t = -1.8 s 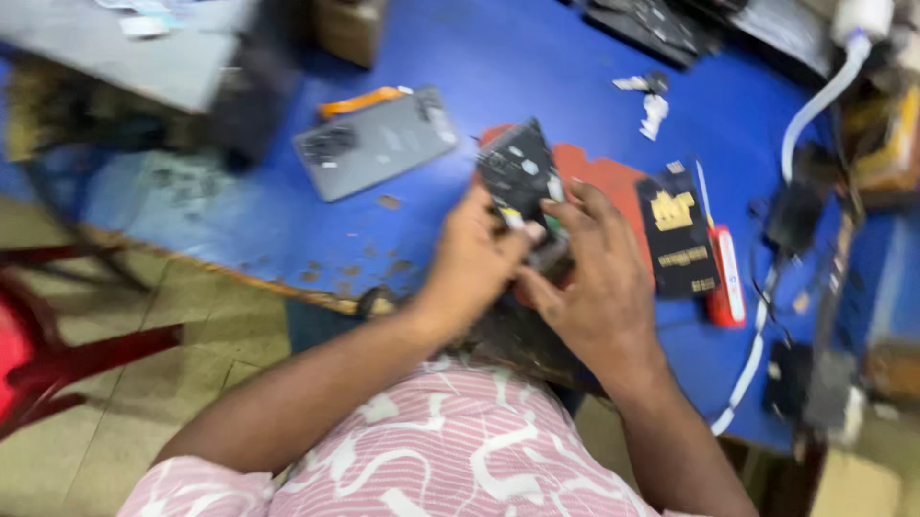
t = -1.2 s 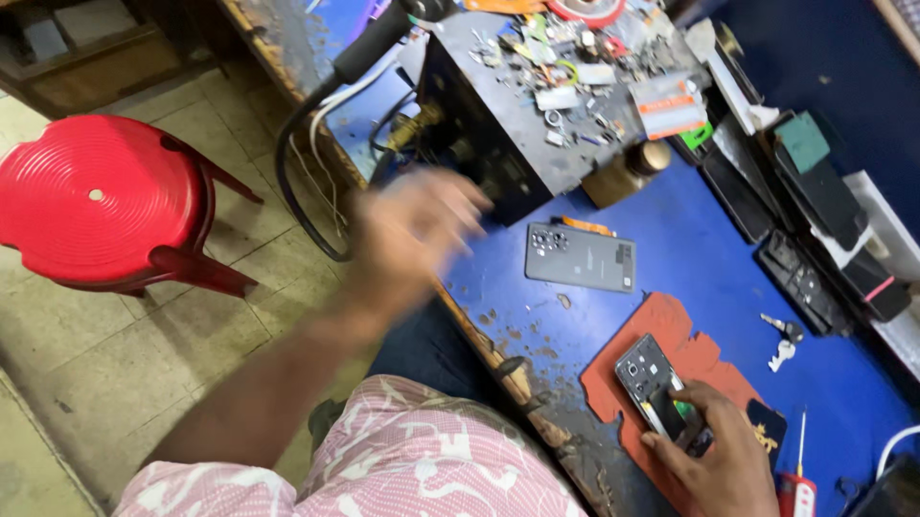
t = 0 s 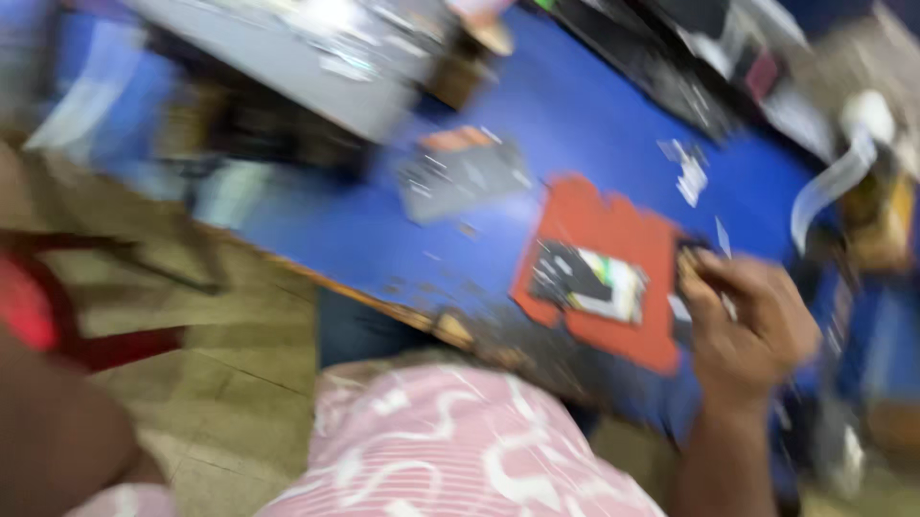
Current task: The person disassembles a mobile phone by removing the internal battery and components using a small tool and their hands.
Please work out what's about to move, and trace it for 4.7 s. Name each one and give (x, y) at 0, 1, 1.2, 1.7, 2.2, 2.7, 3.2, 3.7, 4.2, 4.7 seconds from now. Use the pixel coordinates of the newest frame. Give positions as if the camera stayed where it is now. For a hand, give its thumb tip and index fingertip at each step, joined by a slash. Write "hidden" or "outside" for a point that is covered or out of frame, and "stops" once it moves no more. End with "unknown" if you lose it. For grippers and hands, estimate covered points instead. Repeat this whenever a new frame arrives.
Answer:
small purple screwdriver: hidden (656, 303) (651, 302) (655, 315) (663, 297) (639, 305) (639, 309) (640, 313) (640, 318) (648, 307)
left hand: (368, 128)/(353, 83) (571, 302)/(595, 223) (573, 304)/(595, 221) (570, 304)/(593, 219) (568, 305)/(593, 221) (568, 308)/(599, 226) (708, 238)/(750, 191) (662, 225)/(687, 209) (645, 223)/(663, 224) (632, 249)/(643, 244)
right hand: (670, 285)/(700, 269) (637, 309)/(688, 283) (629, 308)/(680, 281) (605, 309)/(614, 280) (642, 304)/(693, 276) (615, 318)/(651, 292) (634, 322)/(632, 292) (640, 328)/(643, 301) (637, 321)/(647, 298) (647, 314)/(660, 292)

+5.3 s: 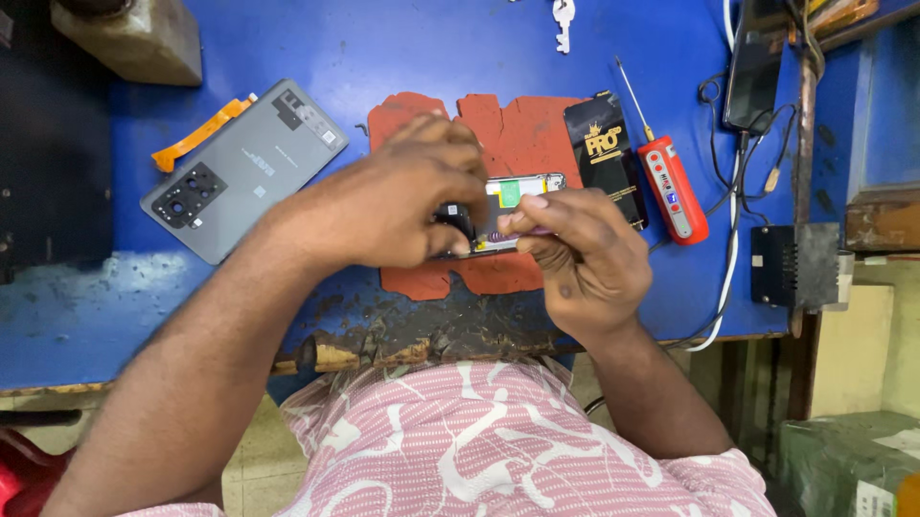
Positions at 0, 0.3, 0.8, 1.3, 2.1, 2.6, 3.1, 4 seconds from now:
small purple screwdriver: (515, 234) (514, 211) (490, 216) (490, 209) (497, 211) (500, 211) (515, 185) (488, 192)
left hand: (463, 254)/(478, 222) (430, 154)/(435, 142) (430, 152)/(414, 139) (419, 132)/(425, 127) (447, 203)/(459, 185) (444, 190)/(453, 187) (425, 152)/(428, 146) (420, 160)/(426, 155)
right hand: (520, 232)/(530, 203) (521, 205)/(529, 174) (500, 218)/(497, 194) (502, 217)/(490, 197) (511, 201)/(492, 180) (512, 209)/(500, 178) (512, 177)/(524, 135) (493, 180)/(471, 161)

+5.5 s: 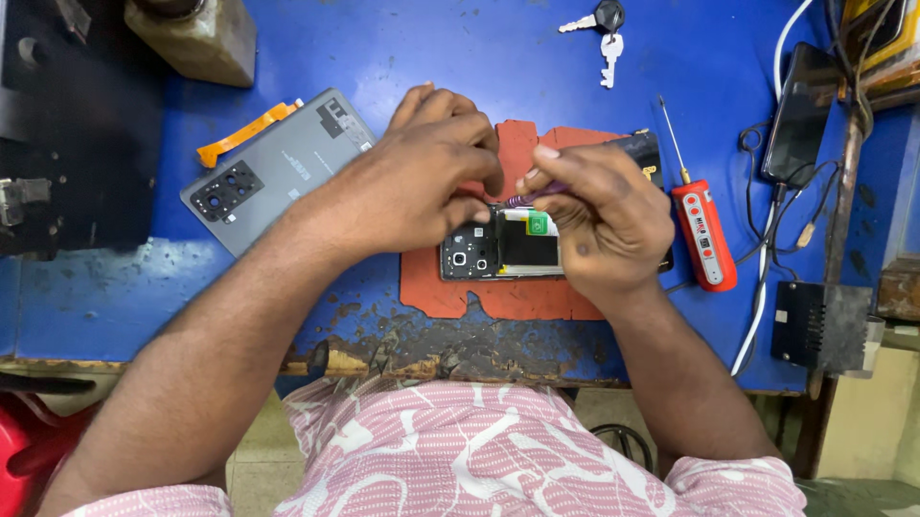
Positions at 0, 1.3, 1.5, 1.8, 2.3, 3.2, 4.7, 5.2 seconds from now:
small purple screwdriver: (535, 194) (486, 200) (494, 198) (506, 182) (507, 188) (523, 171) (467, 193) (460, 200)
left hand: (480, 220)/(483, 195) (457, 192)/(462, 178) (455, 191)/(461, 183) (455, 192)/(461, 184) (457, 189)/(463, 185) (455, 179)/(462, 162) (433, 199)/(439, 178) (435, 201)/(444, 178)
right hand: (538, 186)/(543, 152) (504, 191)/(495, 178) (512, 174)/(496, 166) (513, 172)/(502, 157) (513, 183)/(502, 156) (512, 170)/(530, 134) (470, 187)/(459, 168) (464, 201)/(453, 170)

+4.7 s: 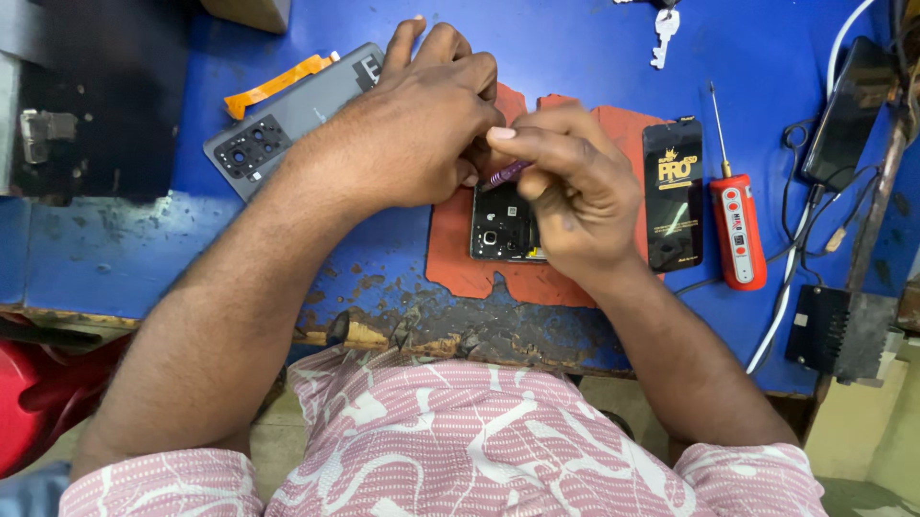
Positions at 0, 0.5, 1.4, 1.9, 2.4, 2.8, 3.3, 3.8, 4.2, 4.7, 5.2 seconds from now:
small purple screwdriver: (506, 174) (499, 180) (522, 201) (491, 216) (482, 214) (476, 213) (468, 211) (488, 207) (435, 187) (482, 230) (557, 178)
left hand: (462, 178)/(470, 156) (464, 181)/(476, 157) (470, 153)/(479, 134) (468, 179)/(476, 171) (472, 188)/(476, 170) (475, 179)/(486, 165) (467, 182)/(484, 164) (469, 188)/(491, 169) (472, 192)/(462, 158) (477, 179)/(485, 171) (477, 205)/(491, 180)
right hand: (510, 168)/(501, 146) (502, 182)/(496, 148) (526, 186)/(537, 152) (486, 226)/(487, 198) (506, 225)/(483, 209) (516, 219)/(490, 214) (497, 200)/(477, 182) (495, 201)/(491, 165) (471, 200)/(464, 154) (502, 232)/(482, 207) (546, 180)/(578, 143)

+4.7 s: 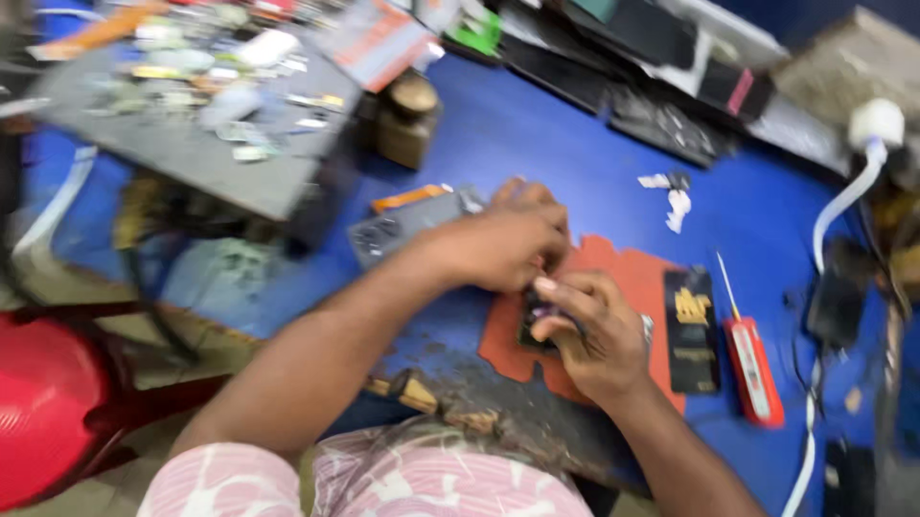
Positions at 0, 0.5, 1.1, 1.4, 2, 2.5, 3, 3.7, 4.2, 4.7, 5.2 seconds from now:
small purple screwdriver: (545, 309) (608, 273) (587, 292) (561, 296) (552, 287) (545, 280) (558, 284) (558, 281) (581, 269) (568, 269) hidden
left hand: (541, 275)/(549, 270) (540, 293)/(554, 276) (539, 247)/(545, 232) (545, 238)/(549, 232) (552, 246)/(561, 229) (540, 243)/(545, 230) (545, 257)/(553, 244) (538, 256)/(554, 247) (534, 278)/(560, 259) (530, 234)/(526, 220) (537, 236)/(538, 223)
right hand: (559, 316)/(549, 288) (599, 275)/(625, 248) (585, 283)/(585, 255) (568, 296)/(563, 285) (573, 293)/(557, 274) (561, 276)/(552, 253) (570, 289)/(558, 262) (566, 292)/(553, 258) (588, 268)/(593, 242) (566, 267)/(573, 240) (546, 286)/(549, 266)

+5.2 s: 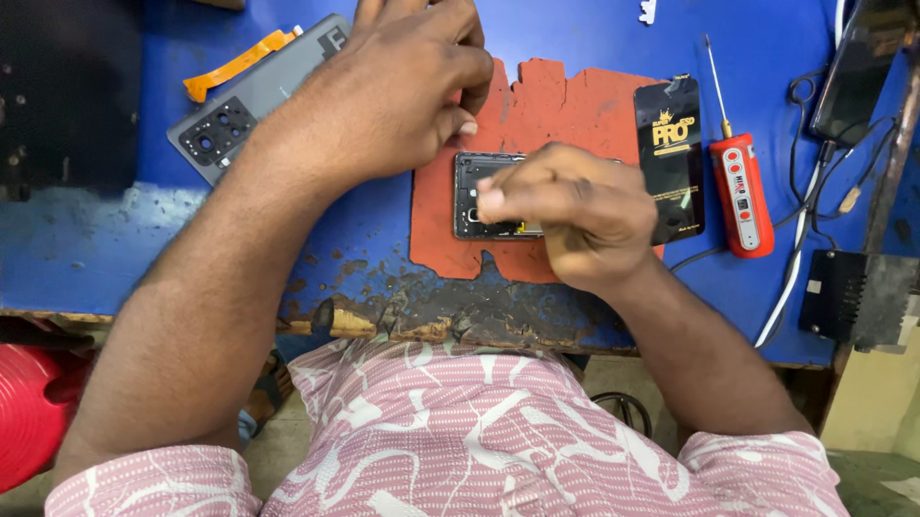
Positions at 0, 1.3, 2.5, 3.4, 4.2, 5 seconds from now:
small purple screwdriver: hidden (492, 199) (499, 195) (503, 188) (484, 201) (475, 215)
left hand: (466, 129)/(463, 109) (458, 172)/(467, 135) (456, 168)/(473, 148) (451, 170)/(477, 145) (452, 165)/(474, 141) (444, 112)/(447, 94)
right hand: (488, 214)/(485, 192) (493, 192)/(484, 166) (498, 193)/(510, 158) (491, 187)/(505, 148) (501, 197)/(482, 177) (475, 214)/(476, 175)

